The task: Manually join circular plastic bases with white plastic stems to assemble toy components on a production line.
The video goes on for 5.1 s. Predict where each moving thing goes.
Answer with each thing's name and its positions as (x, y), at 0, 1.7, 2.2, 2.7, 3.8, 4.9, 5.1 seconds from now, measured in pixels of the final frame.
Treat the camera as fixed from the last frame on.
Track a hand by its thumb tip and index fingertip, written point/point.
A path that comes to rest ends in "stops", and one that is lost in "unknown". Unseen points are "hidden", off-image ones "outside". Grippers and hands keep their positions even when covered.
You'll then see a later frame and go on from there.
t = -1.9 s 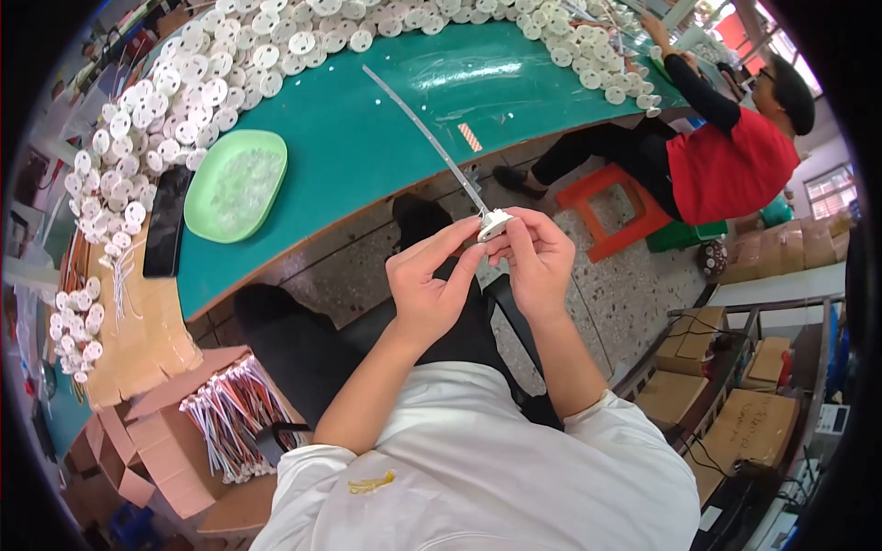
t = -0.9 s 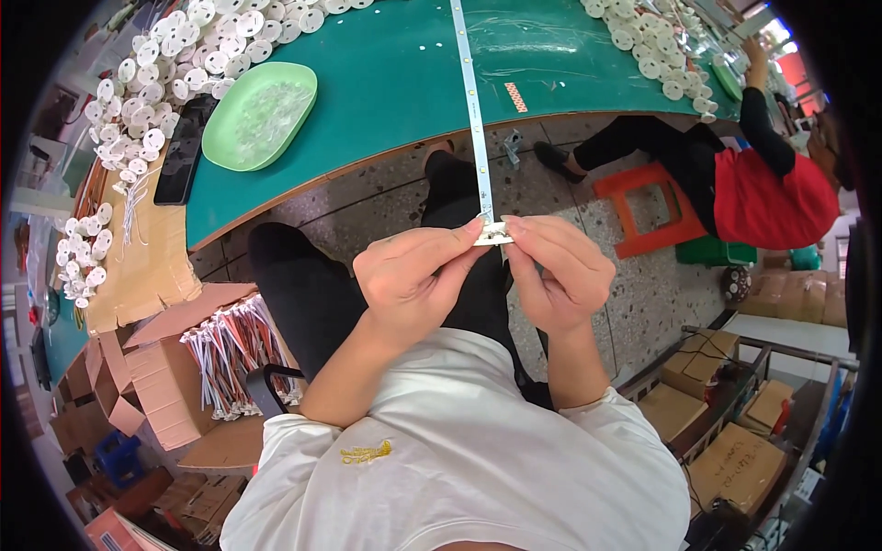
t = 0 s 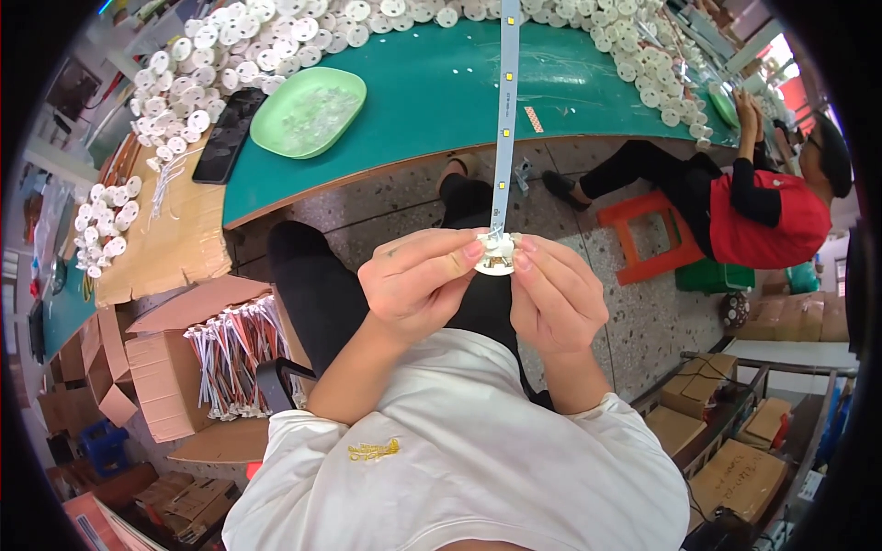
LED strip with round white base: (506, 138) outside outside outside outside hidden hidden
left hand: (476, 256)/(480, 247) outside outside outside outside (294, 327)/(282, 305) (316, 312)/(311, 286)
right hand: (510, 259)/(518, 258) (155, 317)/(147, 316) (172, 364)/(169, 358) (198, 338)/(195, 331) (216, 353)/(214, 340) (423, 235)/(432, 200) (453, 250)/(477, 210)

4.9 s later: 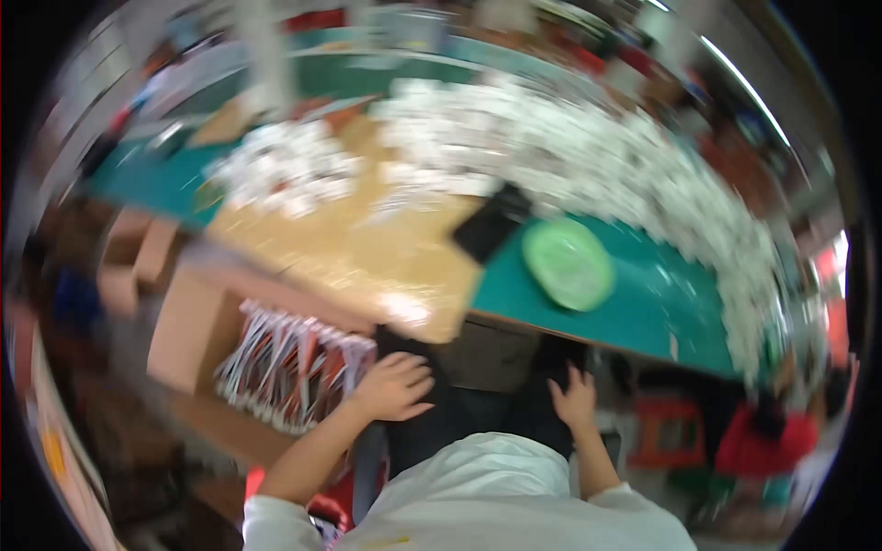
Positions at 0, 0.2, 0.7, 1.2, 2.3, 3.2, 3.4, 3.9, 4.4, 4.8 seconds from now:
LED strip with round white base: hidden hidden hidden hidden hidden hidden hidden (514, 71) (659, 162) (631, 263)
left hand: (429, 405)/(430, 381) (438, 396)/(445, 373) (440, 392)/(454, 374) (435, 470)/(442, 459) (478, 401)/(473, 404) (416, 494)/(417, 484) (416, 485)/(413, 474) (436, 425)/(421, 403) (609, 326)/(616, 309) (627, 373)/(635, 337)
right hand: (552, 385)/(572, 362) (563, 405)/(593, 385) (561, 393)/(580, 381) (549, 439)/(552, 422) (597, 416)/(603, 415) (588, 83)/(590, 86) (553, 73)/(556, 75) (510, 79)/(514, 71) (660, 258)/(665, 242) (637, 367)/(649, 355)

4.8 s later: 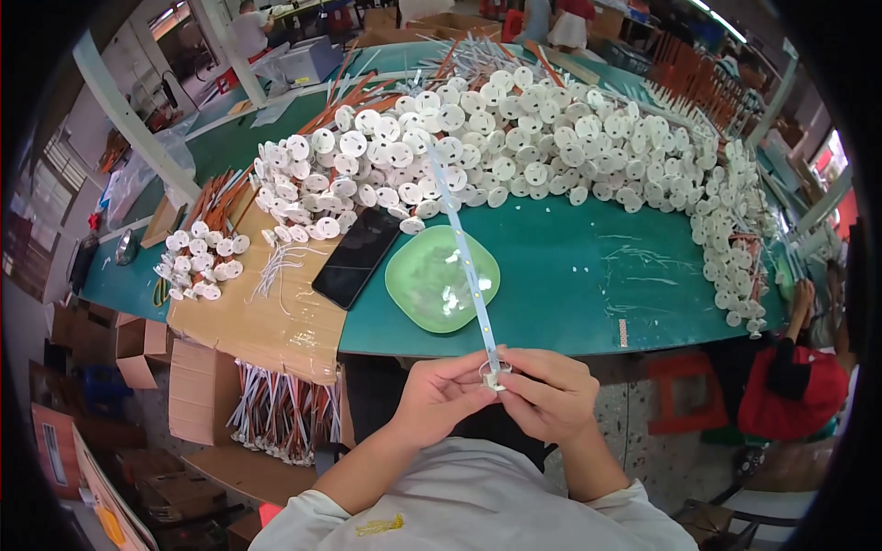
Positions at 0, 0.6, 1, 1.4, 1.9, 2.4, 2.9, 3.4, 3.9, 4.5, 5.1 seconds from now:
LED strip with round white base: (466, 264) (437, 286) (248, 383) (263, 397) (226, 403) (216, 405) (224, 437) (262, 442) (263, 436) (263, 428) (278, 449)
left hand: (489, 396)/(501, 348) (462, 418)/(474, 370) (344, 449)/(333, 393) (372, 438)/(354, 398) (324, 424)/(303, 395) (313, 432)/(291, 406) (320, 455)/(302, 441) (365, 463)/(345, 433) (358, 456)/(340, 428) (363, 448)/(346, 421) (373, 468)/(351, 433)
right hand: (503, 386)/(505, 376) (488, 406)/(486, 401) (506, 264)/(514, 249) (466, 296)/(463, 290) (440, 255)/(449, 240) (451, 255)/(461, 243) (457, 232)/(479, 231) (458, 243)/(459, 233) (462, 247)/(469, 240) (456, 262)/(457, 256) (444, 415)/(437, 399)

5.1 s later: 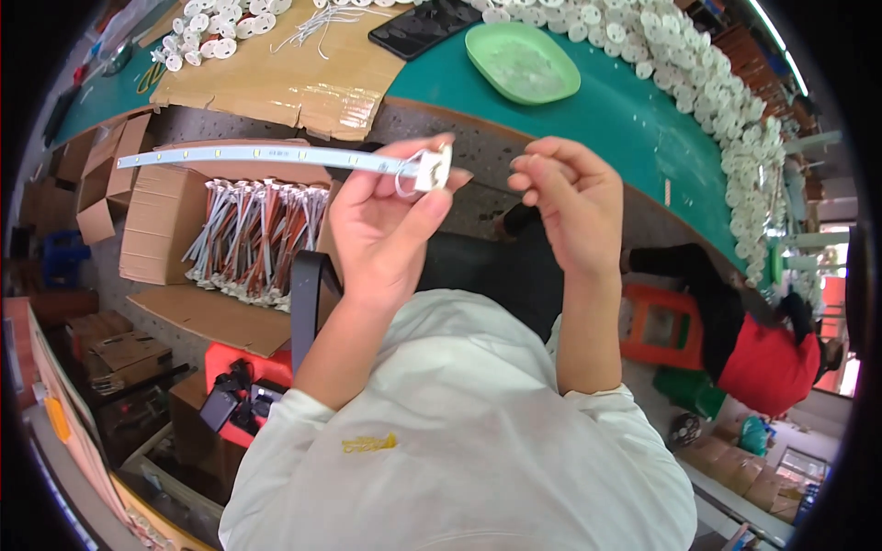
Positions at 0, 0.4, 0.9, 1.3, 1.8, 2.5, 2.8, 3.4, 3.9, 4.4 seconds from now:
LED strip with round white base: (289, 153) (383, 208) (411, 231) (421, 258) (388, 232) outside hidden hidden hidden hidden
LED strip with round white base: hidden hidden hidden hidden hidden hidden outside outside (521, 59) (490, 148)
left hand: (440, 199)/(421, 139) (462, 240)/(449, 165) (462, 292)/(464, 212) (491, 325)/(483, 249) (488, 311)/(480, 247) outside/(185, 6) outside (356, 143)/(358, 137) (527, 170)/(549, 136) (521, 282)/(538, 244)
right hand: (532, 163)/(526, 144) (471, 296)/(472, 281) (486, 315)/(495, 307) (519, 293)/(534, 291) (512, 279)/(520, 280) (575, 107)/(580, 101) outside outside (542, 197)/(564, 166) (549, 279)/(571, 265)

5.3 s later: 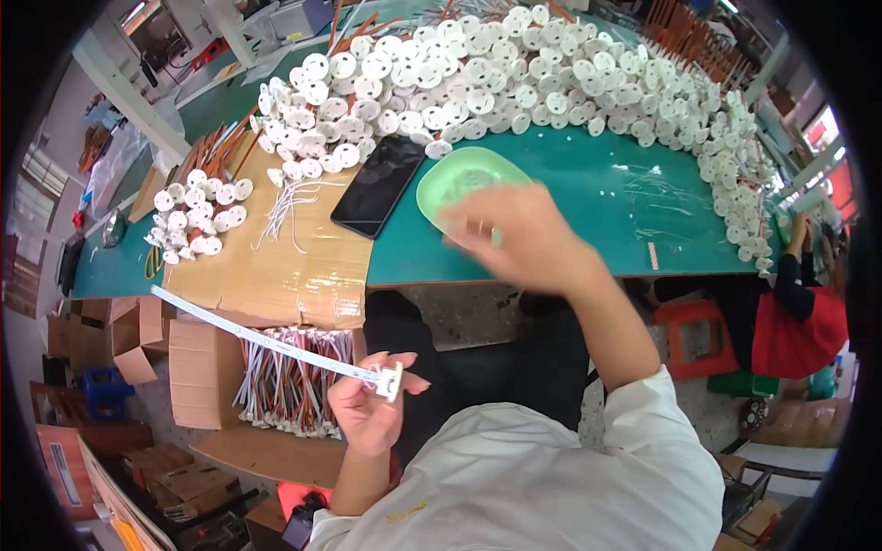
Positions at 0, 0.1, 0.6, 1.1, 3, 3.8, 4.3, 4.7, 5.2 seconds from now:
LED strip with round white base: (276, 344) (281, 325) (291, 332) (300, 346) (395, 401) (447, 409) (421, 407) (423, 413) (327, 368)
left hand: (388, 408)/(379, 356) (389, 402)/(383, 352) (405, 397)/(396, 352) (425, 403)/(414, 363) (437, 438)/(433, 360) (512, 447)/(518, 388) (513, 459)/(519, 408) (486, 431)/(493, 389) (460, 394)/(452, 356)
right hand: (457, 243)/(451, 229) (484, 200)/(476, 186) (487, 196)/(490, 198) (484, 194)/(477, 187) (493, 438)/(498, 440) (534, 423)/(540, 421) (524, 436)/(528, 435) (512, 424)/(515, 422) (492, 396)/(492, 391)

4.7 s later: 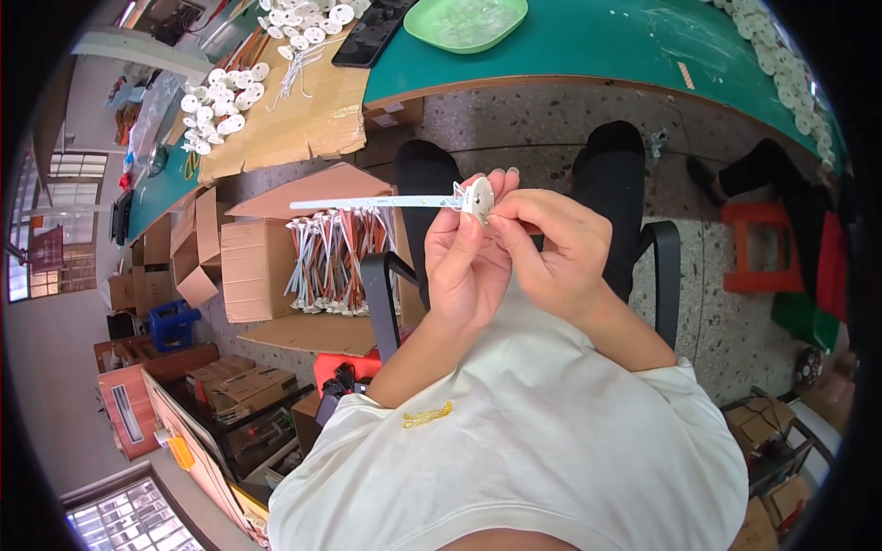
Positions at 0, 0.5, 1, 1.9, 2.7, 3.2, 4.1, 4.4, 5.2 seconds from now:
LED strip with round white base: (393, 201) (300, 170) (185, 92) hidden hidden hidden hidden hidden hidden
LED strip with round white base: hidden hidden hidden outside (461, 173) (388, 178) (308, 190) (332, 215) (361, 196)
left hand: (468, 223)/(478, 176) (437, 181)/(429, 144) (191, 96)/(185, 104) (276, 99)/(292, 88) (485, 260)/(513, 215) (465, 292)/(475, 239) (430, 237)/(428, 192) (423, 196)/(423, 167) (465, 195)/(453, 161)
right hand: (503, 217)/(503, 210) (479, 187)/(476, 177) (575, 92)/(577, 92) outside (537, 260)/(540, 242) (510, 296)/(505, 295) (452, 53)/(447, 47) (478, 29)/(479, 27) outside

